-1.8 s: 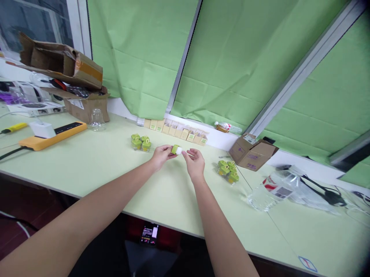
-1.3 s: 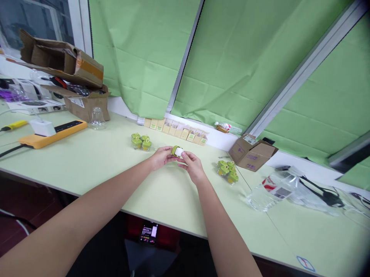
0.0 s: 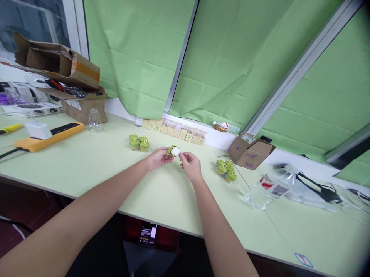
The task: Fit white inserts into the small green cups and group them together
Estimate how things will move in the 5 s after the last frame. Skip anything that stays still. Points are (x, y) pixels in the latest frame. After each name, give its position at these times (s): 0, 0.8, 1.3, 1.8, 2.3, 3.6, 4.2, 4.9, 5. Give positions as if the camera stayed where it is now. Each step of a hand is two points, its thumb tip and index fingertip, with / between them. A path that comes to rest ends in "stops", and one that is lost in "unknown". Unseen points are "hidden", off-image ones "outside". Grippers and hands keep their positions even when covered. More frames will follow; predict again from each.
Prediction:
small green cup: (172, 150) (177, 158) (181, 154) (179, 154) (175, 159) hidden (151, 143) stops
small clear plastic base: hidden hidden (166, 156) (173, 162) (174, 164) hidden hidden hidden hidden
small green cup: (223, 168) (223, 168) (223, 168) (223, 168) (223, 168) (223, 168) (223, 168) (201, 164) (198, 164)
left hand: (174, 151)/(175, 151) (174, 151)/(174, 151) (168, 159)/(170, 148) (175, 168)/(176, 157) (176, 169)/(177, 160) (161, 148)/(165, 144) (165, 156)/(164, 152) stops
right hand: (180, 154)/(180, 157) (175, 159)/(177, 156) (180, 154)/(185, 154) (178, 156)/(182, 154) (174, 163)/(177, 158) (179, 158)/(178, 161) (179, 159)/(179, 162) unknown

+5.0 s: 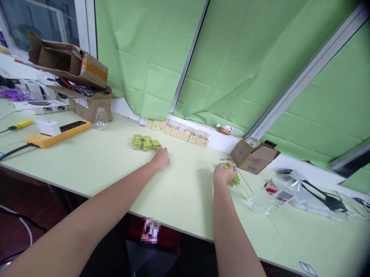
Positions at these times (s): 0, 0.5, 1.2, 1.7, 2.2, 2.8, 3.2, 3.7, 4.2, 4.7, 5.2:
small green cup: (203, 166) (189, 163) (189, 158) (186, 160) (185, 161) (183, 163) (182, 164) (183, 162) (183, 160) stops
small clear plastic base: hidden (187, 168) (176, 162) hidden hidden hidden hidden hidden hidden hidden hidden
left hand: (167, 159)/(167, 152) (183, 170)/(183, 154) (183, 169)/(182, 154) (180, 161)/(186, 154) (181, 166)/(190, 159) (182, 166)/(192, 161) (181, 167)/(192, 162) (185, 169)/(190, 162) (183, 167)/(183, 158) stops

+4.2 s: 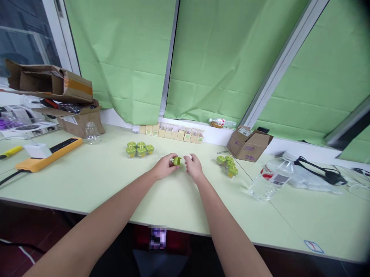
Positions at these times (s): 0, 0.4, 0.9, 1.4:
right hand: (186, 157)/(186, 158) (183, 167)/(185, 162) (181, 160)/(178, 160) (181, 162)/(179, 162)

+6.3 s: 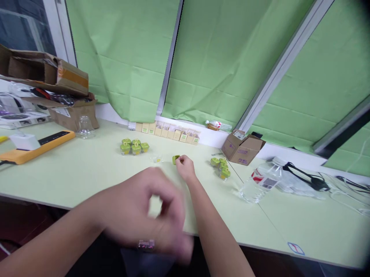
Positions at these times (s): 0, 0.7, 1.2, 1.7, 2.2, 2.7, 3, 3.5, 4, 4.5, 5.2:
small green cup: (176, 159) (170, 160) (167, 159) (168, 160) (168, 162) stops
left hand: (174, 245)/(176, 239) (170, 165)/(178, 155) (171, 163)/(172, 154) (171, 165)/(174, 155) (169, 165)/(176, 157) stops
right hand: (177, 160)/(177, 163) (174, 161)/(173, 162) (180, 157)/(179, 156) (173, 158)/(173, 158) (172, 162)/(170, 162) (173, 161)/(170, 162) (172, 162)/(169, 162) (172, 161)/(170, 165) (172, 160)/(168, 160) (171, 160)/(169, 158) (172, 161)/(169, 162)

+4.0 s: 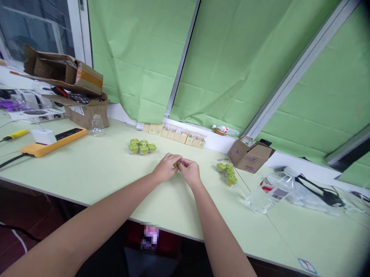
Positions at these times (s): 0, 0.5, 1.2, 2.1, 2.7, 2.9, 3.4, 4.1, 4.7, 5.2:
small green cup: (176, 165) (176, 164) (177, 165) (179, 163) (180, 164) (181, 163) (182, 160) (181, 158) (180, 158) (175, 154)
left hand: (176, 167)/(184, 159) (176, 166)/(184, 158) (177, 166)/(186, 160) (178, 166)/(187, 159) (181, 167)/(188, 160) (182, 168)/(188, 160) (181, 160)/(182, 161) (180, 159)/(181, 159) (179, 158)/(180, 158) (175, 154)/(173, 156)
right hand: (179, 163)/(175, 162) (179, 162)/(176, 161) (179, 163)/(176, 164) (179, 161)/(180, 161) (179, 162)/(180, 164) (178, 162)/(181, 165) (181, 160)/(181, 161) (180, 159)/(181, 160) (179, 158)/(181, 159) (183, 172)/(180, 166)

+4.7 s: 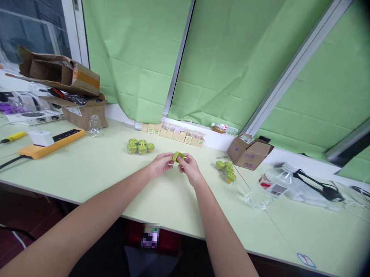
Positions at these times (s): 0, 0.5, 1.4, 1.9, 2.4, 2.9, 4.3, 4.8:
small green cup: (178, 157) (173, 153) (177, 158) (178, 162) (174, 154) (172, 154) (172, 157) (171, 157)
white insert: hidden hidden (185, 162) (187, 161) (183, 154) (179, 155) (176, 157) (175, 158)
left hand: (178, 156)/(178, 157) (173, 153)/(171, 154) (177, 155)/(176, 158) (180, 158)/(177, 162) (175, 152)/(173, 155) (175, 152)/(172, 154) (174, 155)/(172, 157) (174, 156)/(172, 158)
right hand: (177, 157)/(180, 157) (182, 170)/(179, 165) (183, 163)/(183, 158) (184, 163)/(184, 158) (185, 154)/(186, 150) (179, 155)/(180, 152) (176, 158)/(177, 156) (175, 159)/(175, 156)

